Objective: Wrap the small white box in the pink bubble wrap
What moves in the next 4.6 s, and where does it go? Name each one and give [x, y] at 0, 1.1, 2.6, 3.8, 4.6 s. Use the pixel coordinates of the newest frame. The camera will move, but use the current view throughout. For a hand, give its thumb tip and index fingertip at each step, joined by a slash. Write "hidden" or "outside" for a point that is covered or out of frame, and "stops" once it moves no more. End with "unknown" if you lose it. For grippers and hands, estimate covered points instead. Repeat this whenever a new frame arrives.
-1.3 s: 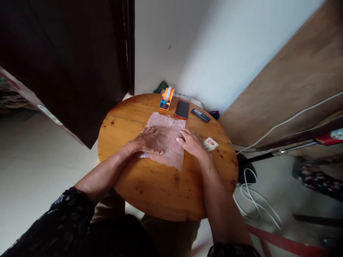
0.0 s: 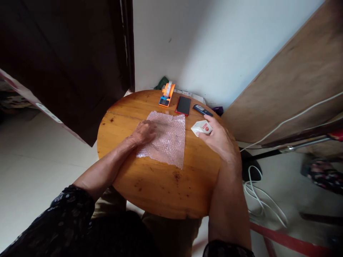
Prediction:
small white box with red logo: [202, 128] [165, 138] stops
pink bubble wrap sheet: [165, 139] [165, 139] [164, 140] [165, 131] [167, 134]
left hand: [154, 134]/[156, 133] [155, 134]/[159, 129] [164, 137]/[167, 138] [165, 136]/[163, 137] [167, 139]/[162, 137]
right hand: [197, 131]/[201, 115] [168, 144]/[163, 132] [166, 170]/[168, 162] [171, 140]/[171, 131] [174, 139]/[174, 141]

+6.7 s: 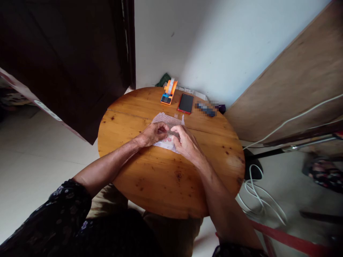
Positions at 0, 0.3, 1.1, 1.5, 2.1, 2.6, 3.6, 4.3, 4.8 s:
pink bubble wrap sheet: [168, 133] [167, 133] [166, 132] [166, 132] [166, 130] [172, 131] [179, 135] stops
left hand: [168, 136]/[168, 132] [169, 136]/[167, 133] [159, 135]/[163, 132] [155, 135]/[154, 129] [152, 136]/[150, 134] [162, 131]/[158, 132] [168, 142]/[170, 141] [169, 143]/[172, 142] [169, 143]/[175, 141]
right hand: [175, 137]/[169, 132] [174, 137]/[169, 138] [168, 138]/[170, 139] [168, 138]/[171, 139] [167, 139]/[168, 139] [166, 138]/[162, 138] [184, 134]/[180, 128] [182, 140]/[186, 137] [181, 142]/[186, 134]

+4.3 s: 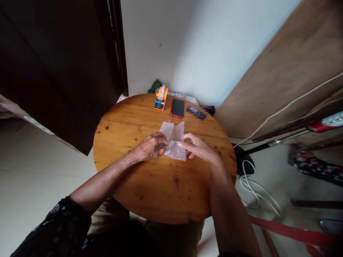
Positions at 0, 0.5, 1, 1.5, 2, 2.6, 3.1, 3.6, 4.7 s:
pink bubble wrap sheet: [174, 141] [174, 140] [170, 137] [169, 136] [168, 137] [168, 137] [169, 137] [169, 134] [164, 147]
left hand: [164, 148]/[168, 146] [164, 148]/[170, 146] [166, 148]/[172, 143] [166, 149]/[172, 133] [166, 145]/[164, 143] [166, 147]/[170, 141] [166, 147]/[170, 142] [166, 148]/[174, 143] [160, 149]/[163, 142]
right hand: [177, 144]/[181, 141] [176, 146]/[180, 137] [171, 137]/[176, 133] [167, 149]/[169, 131] [169, 151]/[166, 131] [174, 137]/[171, 129] [170, 132]/[171, 132] [170, 129]/[171, 130] [164, 154]/[162, 145]

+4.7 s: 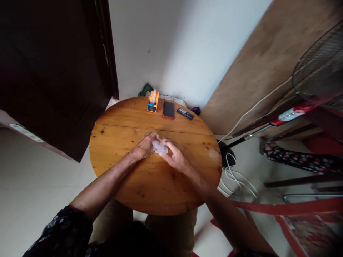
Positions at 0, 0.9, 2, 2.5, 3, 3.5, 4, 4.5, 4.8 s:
left hand: [156, 148]/[158, 142] [165, 147]/[163, 139] [162, 141]/[161, 139] [161, 149]/[163, 135] [161, 150]/[165, 136] [161, 151]/[165, 136] [162, 152]/[165, 136] [161, 148]/[161, 141] [162, 145]/[160, 142]
right hand: [161, 153]/[159, 145] [162, 139]/[161, 140] [160, 148]/[164, 131] [168, 143]/[166, 139] [164, 144]/[161, 141] [169, 138]/[168, 138] [162, 139]/[162, 140] stops

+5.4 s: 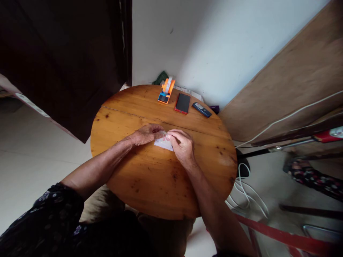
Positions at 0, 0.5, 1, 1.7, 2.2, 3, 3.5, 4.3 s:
left hand: [164, 136]/[165, 135] [164, 135]/[164, 134] [164, 135]/[164, 134] [165, 136]/[164, 132] [158, 126]/[160, 125] [158, 128]/[160, 127] [159, 129]/[161, 129] [162, 130]/[161, 129]
right hand: [169, 134]/[165, 134] [170, 137]/[165, 136] [169, 141]/[165, 139] [168, 143]/[164, 141] [177, 139]/[172, 136] [173, 141]/[170, 135] [176, 139]/[172, 134] [170, 143]/[168, 138]

